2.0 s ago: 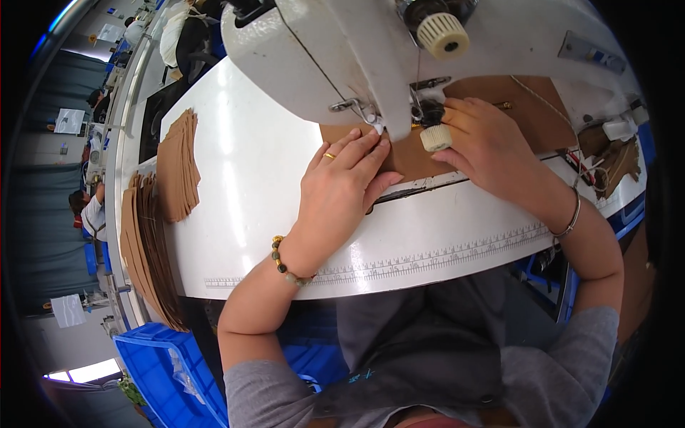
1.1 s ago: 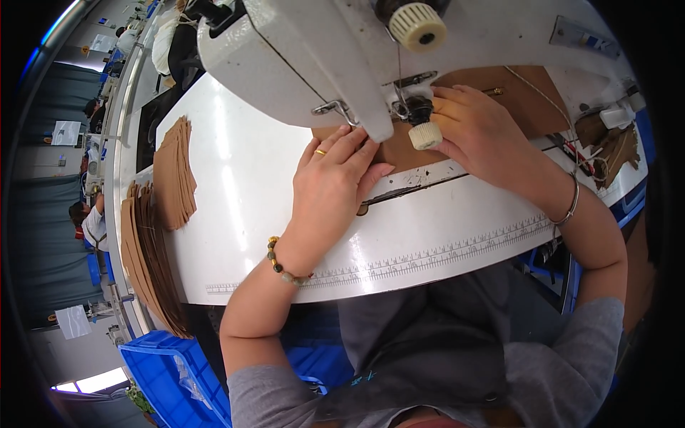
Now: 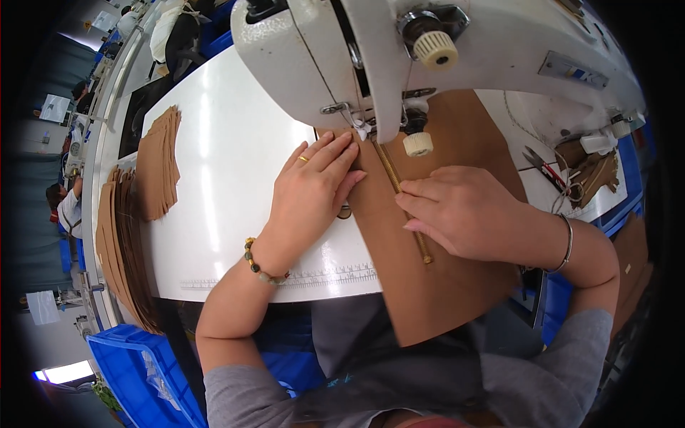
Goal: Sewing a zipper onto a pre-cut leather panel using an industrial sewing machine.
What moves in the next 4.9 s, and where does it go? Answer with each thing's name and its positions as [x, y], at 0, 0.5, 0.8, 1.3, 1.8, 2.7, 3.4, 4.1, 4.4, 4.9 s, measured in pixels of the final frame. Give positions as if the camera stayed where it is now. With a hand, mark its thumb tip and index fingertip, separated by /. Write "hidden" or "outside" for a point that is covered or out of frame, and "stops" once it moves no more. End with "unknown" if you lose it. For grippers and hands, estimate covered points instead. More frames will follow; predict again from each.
brown leather panel with brass zipper: [437, 203] [425, 208] [422, 209] [418, 211] [418, 210] [415, 198] [421, 200] [415, 205] [414, 205] [445, 189]
left hand: [357, 172]/[352, 144] [354, 173]/[350, 155] [354, 175]/[352, 156] [370, 209]/[361, 159] [375, 215]/[369, 158] [379, 212]/[371, 154] [375, 211]/[364, 157] [372, 278]/[382, 261] [380, 284]/[385, 273] [396, 282]/[400, 264]
right hand: [414, 222]/[419, 201] [396, 205]/[388, 165] [401, 202]/[385, 163] [398, 207]/[385, 165] [399, 212]/[386, 163] [401, 212]/[385, 145] [410, 316]/[386, 284] [448, 302]/[415, 273] [450, 312]/[418, 278] [542, 225]/[517, 209]

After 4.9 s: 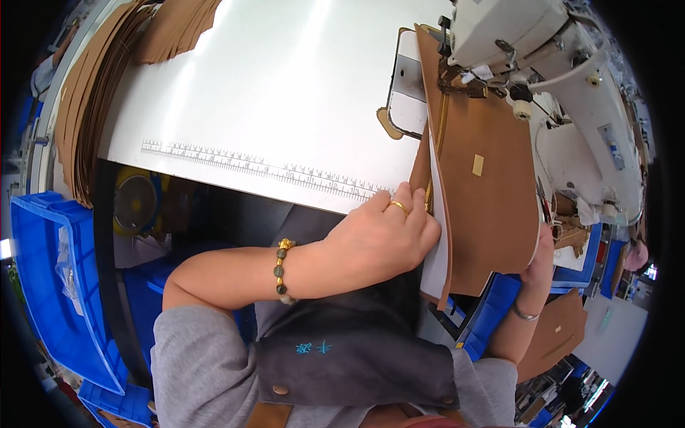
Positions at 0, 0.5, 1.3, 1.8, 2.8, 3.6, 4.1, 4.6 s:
brown leather panel with brass zipper: [473, 168] [476, 168] [475, 167] [455, 167] [452, 161] [450, 151] [457, 135] [460, 130]
left hand: [401, 229]/[415, 212] [406, 233]/[415, 216] [405, 234]/[410, 217] [380, 247]/[397, 226] [399, 216]/[415, 150] [399, 211]/[425, 141] [407, 169]/[433, 102] [415, 157]/[430, 94]
right hand: [526, 242]/[511, 219] [506, 246]/[492, 225] [526, 168]/[531, 150] [427, 240]/[415, 203] [423, 211]/[444, 151] [421, 208]/[441, 141] [425, 164]/[448, 115] [427, 153]/[448, 116]

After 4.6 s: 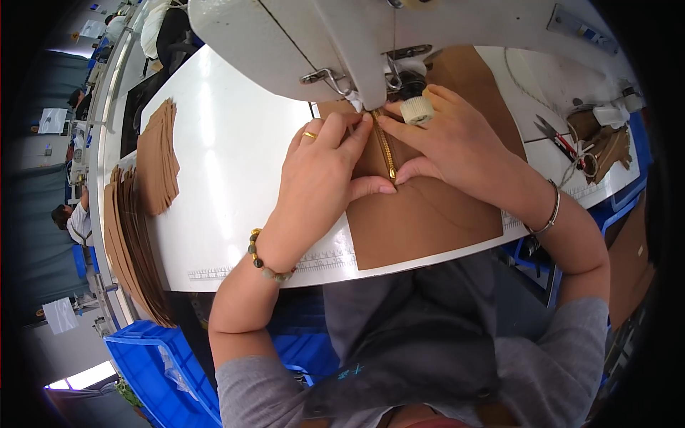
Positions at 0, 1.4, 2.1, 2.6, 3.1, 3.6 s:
brown leather panel with brass zipper: [417, 131] [417, 126] [411, 98] [408, 100] [407, 101] [399, 104]
left hand: [387, 189]/[365, 118] [393, 209]/[379, 151] [390, 171]/[371, 125] [390, 166]/[371, 120] [387, 160]/[370, 123] [349, 154]/[370, 125]
right hand: [400, 175]/[396, 127] [413, 190]/[399, 145] [405, 162]/[393, 116] [404, 157]/[388, 110] [406, 150]/[392, 111] [420, 200]/[400, 171]

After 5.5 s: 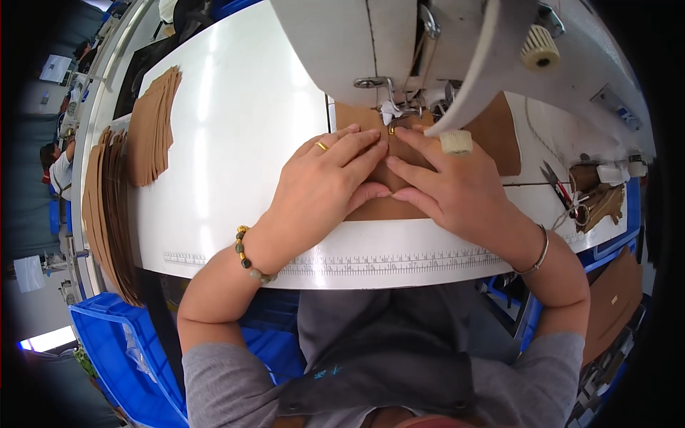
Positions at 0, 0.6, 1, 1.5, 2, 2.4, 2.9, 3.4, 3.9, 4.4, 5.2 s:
brown leather panel with brass zipper: [422, 122] [422, 123] [422, 118] [420, 115] [419, 115] [420, 114] [427, 119] [444, 170] stops
left hand: [380, 191]/[383, 144] [382, 200]/[386, 148] [384, 190]/[383, 138] [385, 181]/[382, 130] [386, 179]/[381, 129] [385, 180]/[380, 128] [386, 173]/[381, 127] [382, 188]/[378, 140] [391, 203]/[376, 140] [384, 199]/[378, 138] [385, 193]/[373, 135]
right hand: [404, 197]/[394, 158] [406, 207]/[400, 160] [404, 195]/[401, 155] [402, 187]/[404, 146] [402, 185]/[401, 146] [401, 186]/[402, 146] [428, 142]/[440, 117] [413, 219]/[407, 194] [404, 192]/[402, 150] [400, 193]/[404, 151] [401, 183]/[401, 140]

